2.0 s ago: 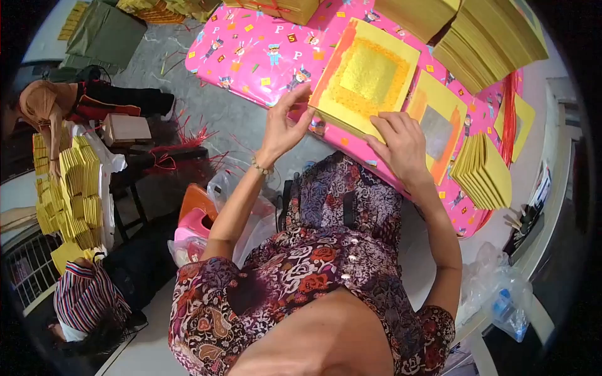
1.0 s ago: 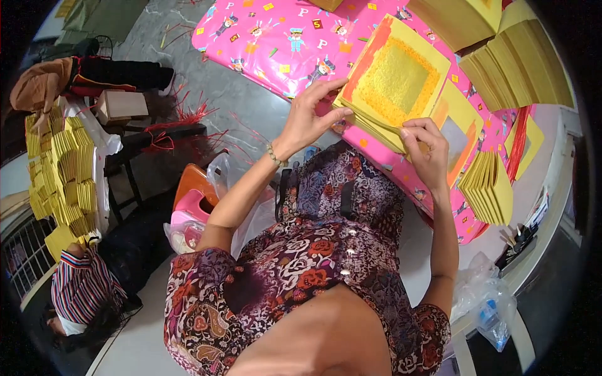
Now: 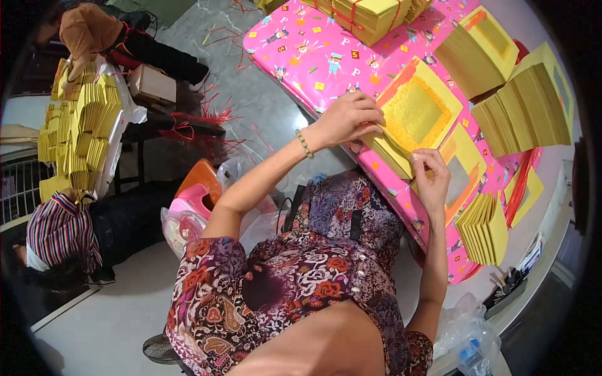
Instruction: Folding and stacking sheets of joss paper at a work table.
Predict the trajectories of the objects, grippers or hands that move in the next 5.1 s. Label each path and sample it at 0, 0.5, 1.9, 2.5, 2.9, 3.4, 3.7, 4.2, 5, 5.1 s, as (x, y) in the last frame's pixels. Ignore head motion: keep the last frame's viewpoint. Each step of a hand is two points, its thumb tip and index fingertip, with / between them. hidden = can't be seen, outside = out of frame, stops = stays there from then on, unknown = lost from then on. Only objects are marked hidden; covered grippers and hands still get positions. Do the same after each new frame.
batch of gold-foil yellow joss paper: (419, 108) (427, 102) (425, 86) (428, 74) (436, 76) (437, 76) (440, 78) (441, 77) (438, 74) (437, 74)
left hand: (380, 132)/(382, 122) (385, 119)/(394, 100) unknown
right hand: (414, 158)/(414, 157) (423, 138)/(428, 132) (431, 70)/(430, 64) (429, 74)/(434, 62) (411, 122)/(431, 97) (398, 126)/(425, 100) (398, 126)/(425, 97) (397, 124)/(417, 95) (426, 102)/(433, 91) (426, 102)/(434, 91)

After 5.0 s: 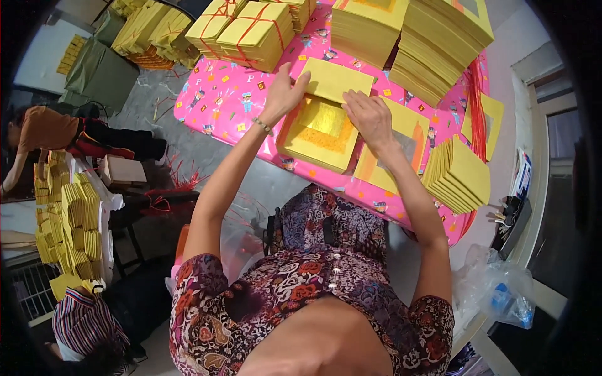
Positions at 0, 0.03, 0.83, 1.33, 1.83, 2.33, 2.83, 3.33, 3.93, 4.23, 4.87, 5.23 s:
batch of gold-foil yellow joss paper: (336, 81) (335, 81) (254, 109) (246, 111) stops
batch of gold-foil yellow joss paper: (321, 127) (321, 127) (321, 127) (299, 118) (300, 117) (298, 118) (299, 118) (302, 110) (324, 81) (328, 83) (326, 78) (326, 73)
left hand: (307, 77)/(288, 61) (309, 77)/(288, 62) (231, 110)/(228, 99) (272, 121)/(268, 101) (294, 142)/(291, 120) (294, 143)/(291, 120) (296, 138)/(291, 113) (297, 128)/(293, 109) (340, 132)/(344, 98) unknown
right hand: (345, 108)/(347, 95) (345, 107)/(347, 95) (337, 164)/(339, 145) (340, 153)/(340, 151) (340, 150)/(339, 148) (339, 148)/(338, 147) (340, 148)/(338, 147) (336, 142)/(341, 131) (351, 77)/(354, 74) (348, 75)/(352, 67) (335, 77)/(338, 71) (334, 80)/(337, 67)

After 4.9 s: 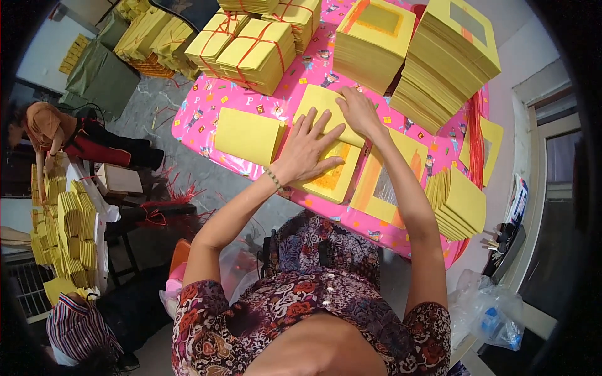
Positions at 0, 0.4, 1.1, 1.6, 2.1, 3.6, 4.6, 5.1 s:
batch of gold-foil yellow joss paper: (332, 113) (329, 110) (337, 112) (335, 111) (332, 111) (328, 117) (242, 128) (250, 133)
left hand: (342, 161)/(344, 126) (340, 162)/(340, 127) (337, 164)/(341, 128) (330, 165)/(331, 122) (327, 173)/(331, 133) (333, 124)/(311, 120) (233, 136)/(225, 129) (244, 138)/(235, 129)
right hand: (338, 100)/(341, 94) (338, 104)/(341, 90) (341, 158)/(346, 129) (337, 161)/(342, 130) (338, 163)/(338, 132) (347, 146)/(349, 136) (286, 133)/(289, 131) (288, 118)/(293, 117)

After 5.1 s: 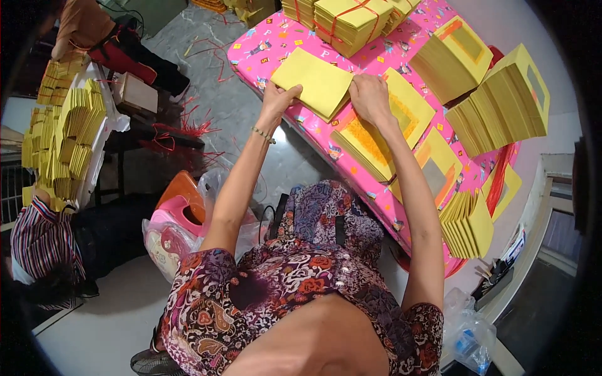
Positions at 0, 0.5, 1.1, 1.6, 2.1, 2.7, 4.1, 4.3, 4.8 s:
batch of gold-foil yellow joss paper: (400, 117) (400, 117) (400, 117) (400, 117) (392, 119) (391, 118) (401, 120) (410, 118) (413, 101)
left hand: (300, 85)/(291, 74) (304, 89)/(296, 77) (305, 97)/(288, 73) (306, 92)/(300, 75) (337, 136)/(334, 118) (341, 135)/(337, 119) (350, 131)/(353, 125) (354, 127)/(352, 122) (384, 139)/(406, 116)
right hand: (353, 84)/(356, 85) (333, 89)/(339, 83) (323, 104)/(333, 90) (363, 161)/(374, 140) (371, 148)/(371, 145) (373, 146)/(372, 144) (370, 152)/(371, 144) (376, 153)/(382, 143) (413, 98)/(413, 96)

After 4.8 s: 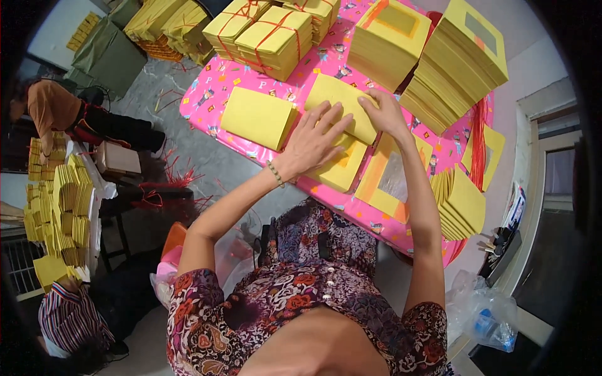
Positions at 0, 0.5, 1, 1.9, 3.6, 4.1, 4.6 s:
left hand: (340, 148)/(353, 119) (351, 149)/(357, 115) (349, 152)/(353, 115) (345, 154)/(351, 119) (338, 166)/(341, 119) (338, 164)/(341, 119) (341, 157)/(336, 111)
right hand: (359, 97)/(362, 94) (349, 94)/(355, 87) (344, 95)/(349, 89) (340, 96)/(346, 89) (339, 157)/(353, 123) (338, 159)/(348, 126) (346, 148)/(347, 123)

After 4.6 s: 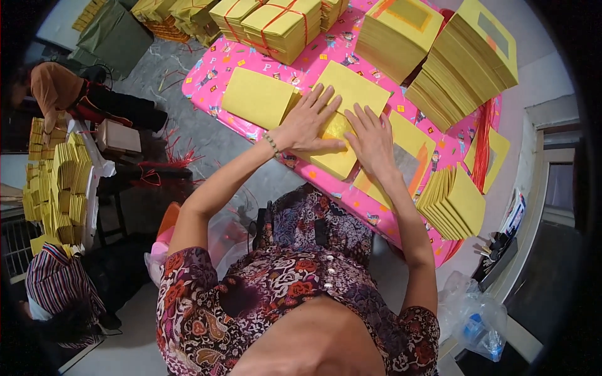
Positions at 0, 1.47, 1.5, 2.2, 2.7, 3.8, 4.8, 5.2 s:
batch of gold-foil yellow joss paper: (354, 90) (255, 95) (256, 95) (266, 101) (269, 96) (260, 95) stops
batch of gold-foil yellow joss paper: (331, 141) (331, 141) (331, 141) (331, 141) (331, 141) (334, 113) stops
left hand: (341, 144)/(340, 98) (235, 98)/(219, 85) (236, 98)/(220, 85) (253, 105)/(232, 91) (251, 104)/(231, 88) (299, 148)/(290, 128) (303, 143)/(293, 124) (303, 142)/(293, 123)
right hand: (347, 135)/(350, 110) (284, 85)/(286, 70) (283, 85)/(286, 70) (293, 94)/(295, 83) (317, 117)/(319, 104) (333, 152)/(334, 150) (338, 150)/(336, 148) (338, 149)/(335, 149)

